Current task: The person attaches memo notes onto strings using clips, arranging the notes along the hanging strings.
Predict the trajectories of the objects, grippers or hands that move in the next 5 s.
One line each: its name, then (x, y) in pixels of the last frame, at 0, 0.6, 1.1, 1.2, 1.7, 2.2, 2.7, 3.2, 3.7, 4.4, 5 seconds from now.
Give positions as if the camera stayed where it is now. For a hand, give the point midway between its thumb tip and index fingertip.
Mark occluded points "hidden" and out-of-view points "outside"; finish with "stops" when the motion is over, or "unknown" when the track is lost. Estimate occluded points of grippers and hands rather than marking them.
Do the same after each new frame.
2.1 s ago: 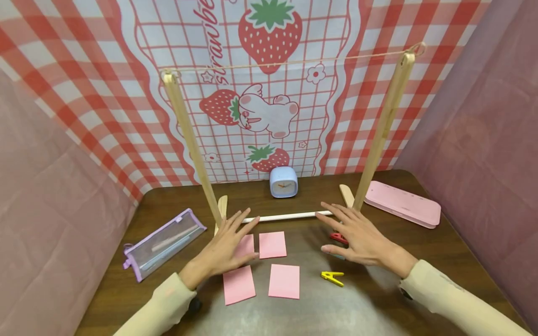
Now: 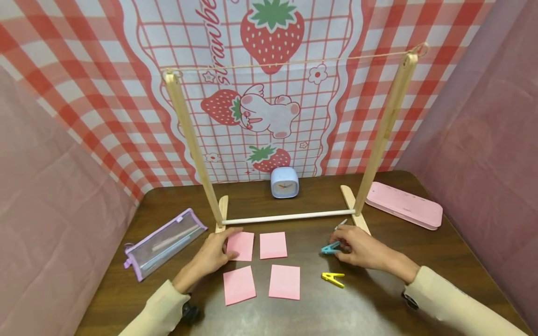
pink square memo note: (240, 246) (251, 232) (256, 220) (255, 215) (246, 191) (236, 169) (224, 149) (222, 130) (217, 114) (213, 104) (209, 106)
light blue clothespin: (330, 248) (308, 234) (291, 217) (287, 212) (265, 178) (248, 139) (234, 103) (223, 68) (213, 52) (201, 56) (198, 68)
left hand: (240, 240) (246, 233) (248, 223) (247, 219) (238, 199) (229, 179) (219, 161) (217, 142) (213, 129) (211, 123) (207, 124)
right hand: (331, 249) (311, 234) (288, 216) (284, 212) (265, 180) (248, 135) (239, 100) (227, 65) (213, 41) (197, 39) (193, 55)

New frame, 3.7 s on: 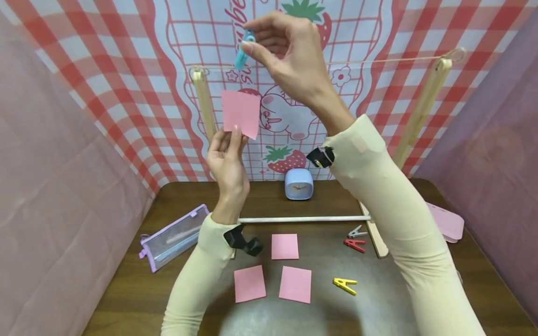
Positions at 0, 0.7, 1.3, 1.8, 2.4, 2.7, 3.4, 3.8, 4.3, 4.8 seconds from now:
pink square memo note: (241, 113) (238, 103) (234, 104) (233, 109) (233, 108) (233, 108) (233, 104) stops
light blue clothespin: (244, 51) (231, 55) (226, 67) (230, 72) (231, 73) (231, 74) (229, 69) stops
left hand: (235, 127) (234, 121) (230, 122) (230, 124) (230, 124) (230, 124) (234, 125) (240, 130) (247, 145) (259, 168)
right hand: (243, 41) (227, 38) (222, 54) (225, 61) (225, 63) (224, 63) (235, 52) (262, 52) (294, 90) (318, 125)

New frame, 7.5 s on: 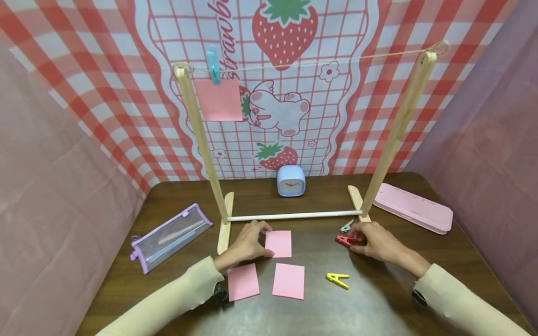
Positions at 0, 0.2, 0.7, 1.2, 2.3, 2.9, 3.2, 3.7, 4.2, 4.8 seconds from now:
pink square memo note: (278, 244) (280, 245) (282, 244) (287, 236) (279, 198) (278, 182) (275, 171) (275, 152) (275, 131) (267, 113)
red clothespin: (346, 241) (345, 242) (344, 236) (339, 231) (323, 199) (309, 173) (303, 156) (293, 128) (288, 90) (275, 49)
left hand: (272, 243) (274, 244) (276, 238) (277, 233) (269, 204) (266, 189) (263, 180) (265, 164) (265, 145) (260, 131)
right hand: (348, 244) (348, 243) (342, 237) (337, 232) (319, 200) (308, 176) (302, 158) (294, 126) (289, 82) (276, 34)

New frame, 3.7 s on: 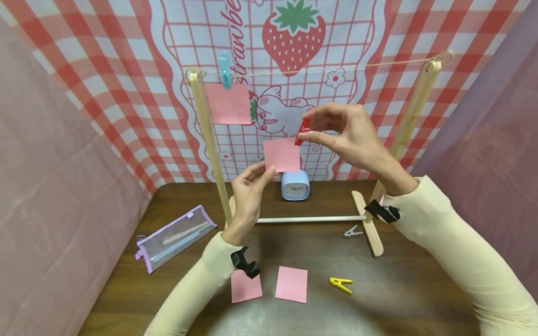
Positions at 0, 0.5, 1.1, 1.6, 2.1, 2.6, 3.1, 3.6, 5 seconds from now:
pink square memo note: (282, 155) (283, 134) (274, 118) (275, 112) (273, 108) stops
red clothespin: (302, 132) (297, 95) (285, 56) (277, 59) (272, 72) stops
left hand: (271, 166) (272, 148) (268, 134) (267, 127) (264, 123) (264, 124) (262, 123) (260, 124) (274, 165)
right hand: (302, 130) (298, 88) (286, 42) (275, 44) (268, 59) (267, 62) (267, 66) (267, 61) (335, 135)

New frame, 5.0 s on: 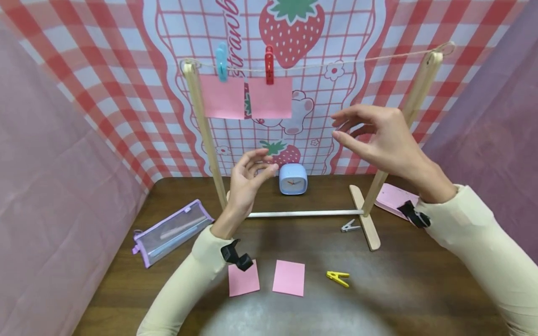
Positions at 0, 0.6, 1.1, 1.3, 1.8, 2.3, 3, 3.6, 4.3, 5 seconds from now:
pink square memo note: (288, 278) (288, 278) (288, 278) (288, 278) (288, 278) (288, 278) (290, 278) (292, 279) (292, 273) (297, 266)
left hand: (271, 160) (276, 184) (286, 214) (288, 224) (287, 251) (287, 267) (289, 274) (290, 276) (291, 266) (289, 266)
right hand: (333, 129) (344, 169) (346, 195) (348, 202) (350, 219) (350, 224) (352, 228) (350, 230) (345, 230) (341, 225)

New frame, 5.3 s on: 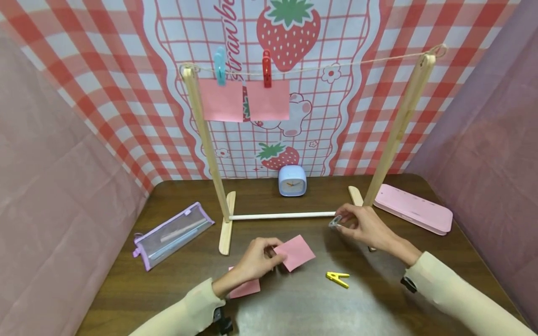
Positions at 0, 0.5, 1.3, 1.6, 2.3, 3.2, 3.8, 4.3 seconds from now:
pink square memo note: (295, 253) (294, 236) (293, 215) (295, 202) (298, 167) (305, 124) (311, 113) (311, 108)
light grey clothespin: (335, 222) (332, 209) (325, 183) (324, 166) (328, 121) (319, 58) (316, 66) (315, 74)
left hand: (287, 254) (284, 238) (285, 219) (286, 207) (290, 175) (297, 136) (305, 126) (303, 124)
right hand: (336, 222) (330, 211) (327, 184) (325, 164) (327, 113) (323, 41) (315, 51) (312, 61)

